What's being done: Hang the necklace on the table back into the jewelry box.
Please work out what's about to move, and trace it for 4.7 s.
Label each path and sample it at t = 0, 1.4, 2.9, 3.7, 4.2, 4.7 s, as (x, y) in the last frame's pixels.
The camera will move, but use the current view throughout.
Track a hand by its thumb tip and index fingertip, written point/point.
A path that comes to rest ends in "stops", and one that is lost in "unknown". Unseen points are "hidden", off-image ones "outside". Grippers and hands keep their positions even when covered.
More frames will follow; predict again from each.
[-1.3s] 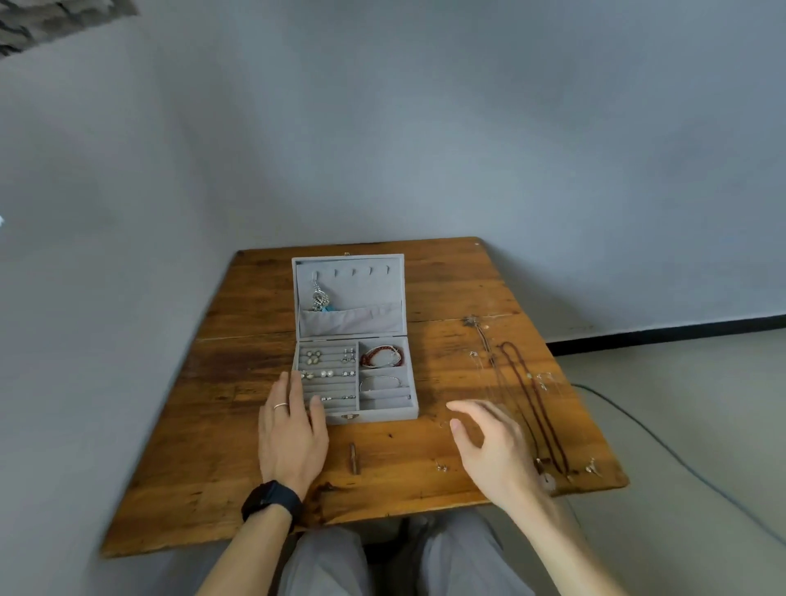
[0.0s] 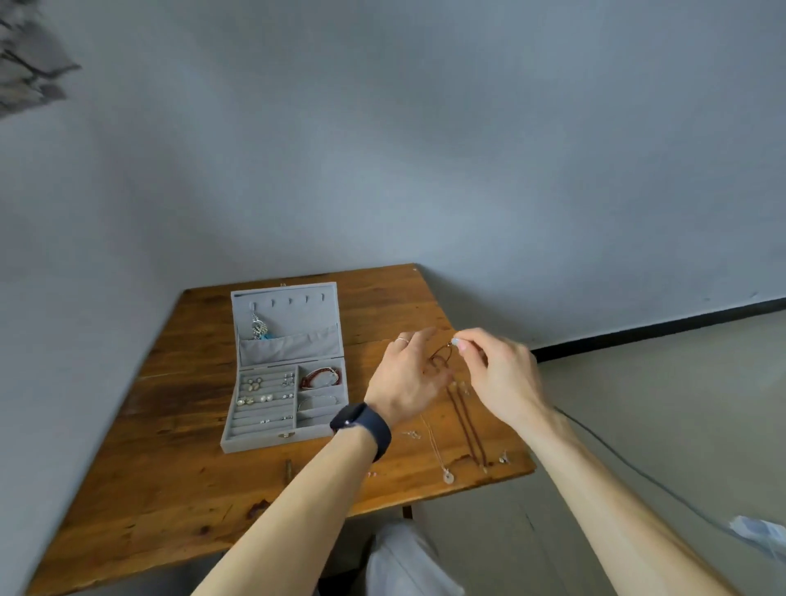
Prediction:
thin dark cord necklace: (442, 359) (291, 384) (247, 288) (275, 294) (288, 283) (287, 295)
left hand: (452, 367)/(436, 328) (165, 440)/(168, 446) (170, 240)/(179, 239) (243, 234)/(257, 237) (271, 237)/(280, 247) (249, 262)/(262, 268)
right hand: (464, 341)/(456, 338) (384, 350)/(385, 347) (307, 327)/(307, 327) (303, 338)/(309, 351) (294, 311)/(297, 295) (296, 296)/(295, 300)

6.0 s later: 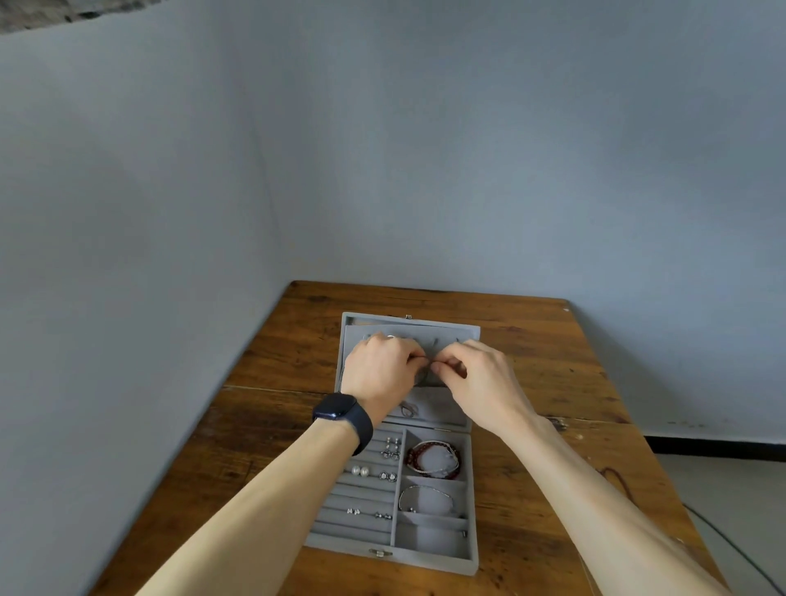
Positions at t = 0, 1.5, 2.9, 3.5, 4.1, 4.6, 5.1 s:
thin dark cord necklace: (427, 366) (419, 374) (410, 356) (419, 362) stops
left hand: (423, 350)/(423, 351) (409, 371)/(407, 348) (393, 340)/(389, 338) (397, 368)/(395, 371) (401, 376)/(392, 382) (396, 377)/(392, 374) (394, 378)/(393, 379)
right hand: (436, 365)/(433, 363) (428, 371)/(429, 371) (422, 337)/(426, 337) (446, 367)/(444, 356) (426, 377)/(429, 371) (428, 394)/(427, 374) (439, 399)/(434, 378)

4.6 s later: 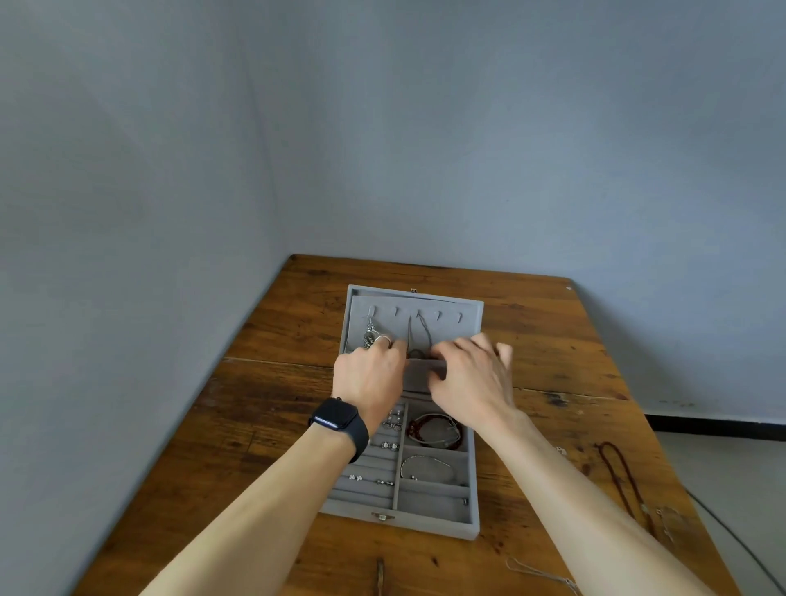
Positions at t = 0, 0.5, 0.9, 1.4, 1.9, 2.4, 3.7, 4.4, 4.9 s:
reddish-brown cord necklace: (626, 487) (626, 487) (626, 487) (626, 487) (626, 487) (618, 491) (444, 460) (419, 453) (409, 442)
left hand: (400, 351)/(395, 348) (397, 351)/(396, 353) (404, 411)/(408, 400) outside outside outside (423, 510)/(458, 523) (354, 449)/(367, 463) (308, 416)/(306, 418)
right hand: (432, 367)/(431, 348) (443, 372)/(438, 352) (503, 471)/(499, 438) outside outside outside outside outside outside

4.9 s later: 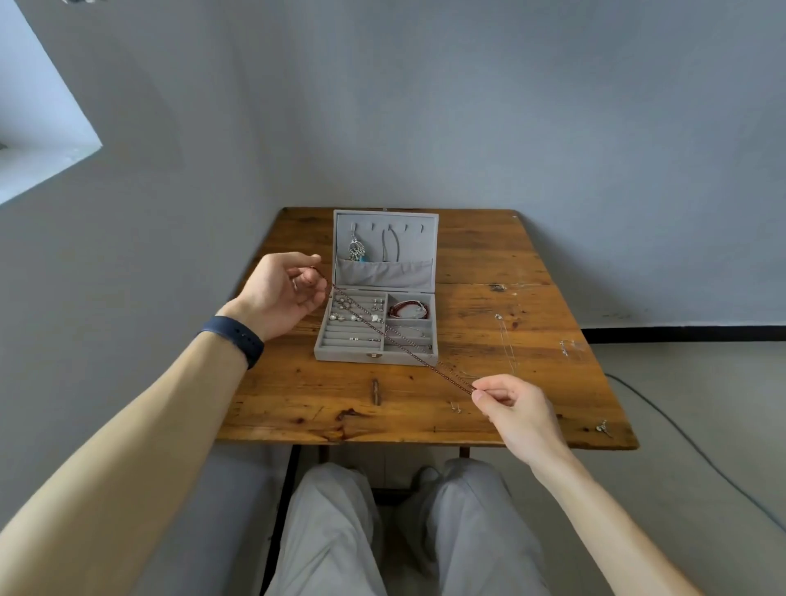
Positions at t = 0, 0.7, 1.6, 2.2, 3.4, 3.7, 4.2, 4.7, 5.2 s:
reddish-brown cord necklace: (393, 335) (392, 286) (403, 202) (411, 210) (407, 242) stops
left hand: (321, 265)/(320, 265) (326, 221)/(339, 235) (401, 133)/(409, 141) (406, 143)/(417, 151) (401, 225)/(396, 224) (404, 218)/(396, 217) (406, 229)/(395, 215) (403, 228)/(397, 204) (403, 227)/(398, 205)
right hand: (474, 392)/(471, 385) (457, 335)/(452, 330) (415, 247)/(413, 255) (419, 221)/(432, 206) (420, 230)/(422, 230) (418, 227)/(420, 228) (418, 248)/(417, 246) (421, 268)/(411, 253) (416, 274)/(409, 261)

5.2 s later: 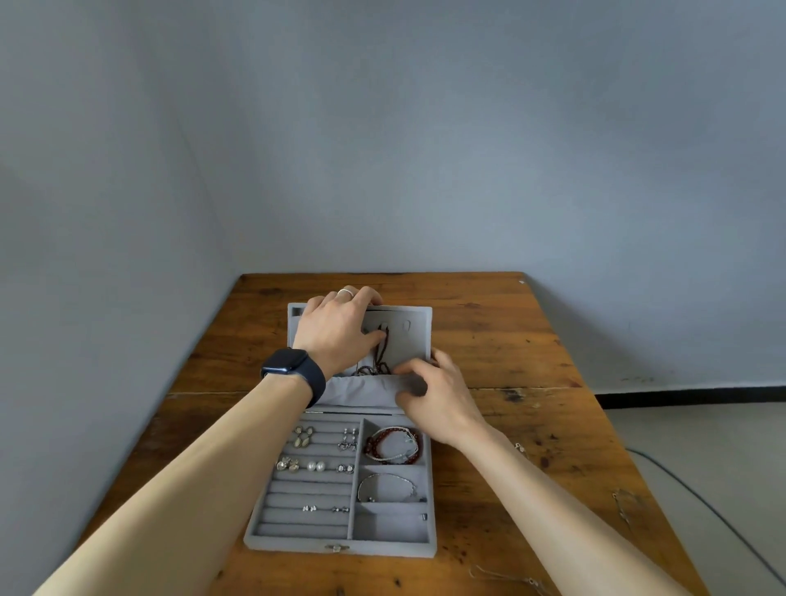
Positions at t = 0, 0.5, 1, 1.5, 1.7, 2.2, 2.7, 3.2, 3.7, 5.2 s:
fine silver necklace with small charm: (631, 516) (631, 516) (631, 516) (631, 516) (634, 523) (643, 529) (654, 537) (537, 525) (428, 490) (402, 333)
left hand: (383, 326)/(376, 295) (382, 379)/(388, 331) outside outside outside outside outside outside/(541, 576) (317, 592)/outside (357, 284)/(377, 284)
right hand: (403, 394)/(393, 371) (463, 440)/(455, 400) outside outside outside outside outside outside (505, 540)/(502, 524) (420, 351)/(417, 351)

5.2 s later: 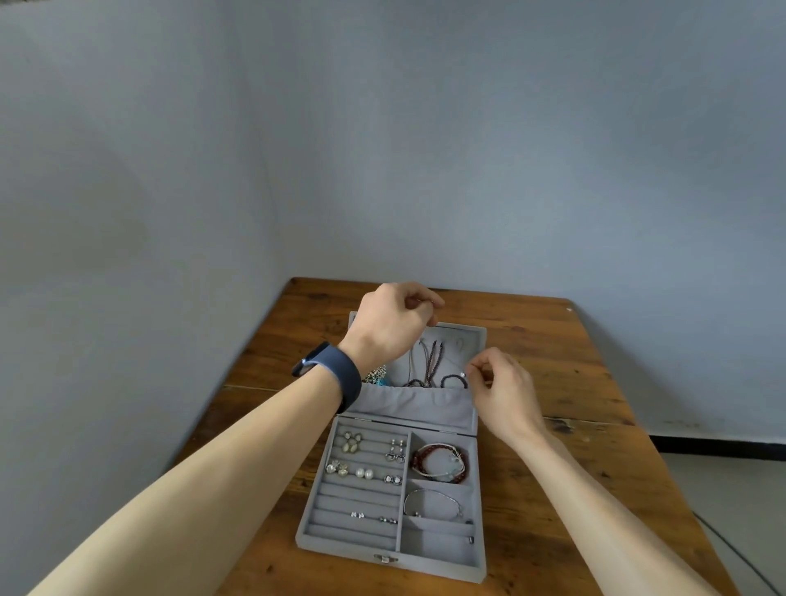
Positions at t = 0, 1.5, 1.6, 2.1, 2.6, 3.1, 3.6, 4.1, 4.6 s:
fine silver necklace with small charm: (452, 350) (482, 342) (483, 342) (464, 352) (459, 358) (461, 368) stops
left hand: (424, 299)/(443, 301) (478, 325)/(481, 328) (477, 324)/(479, 328) (454, 330)/(452, 330) (457, 339)/(448, 319) (437, 334)/(457, 300) (435, 545)/(443, 476) outside outside
right hand: (473, 370)/(470, 371) (482, 344)/(479, 343) (487, 345)/(484, 345) (475, 345)/(475, 347) (476, 362)/(480, 364) (497, 398)/(488, 375) outside/(507, 548) outside outside

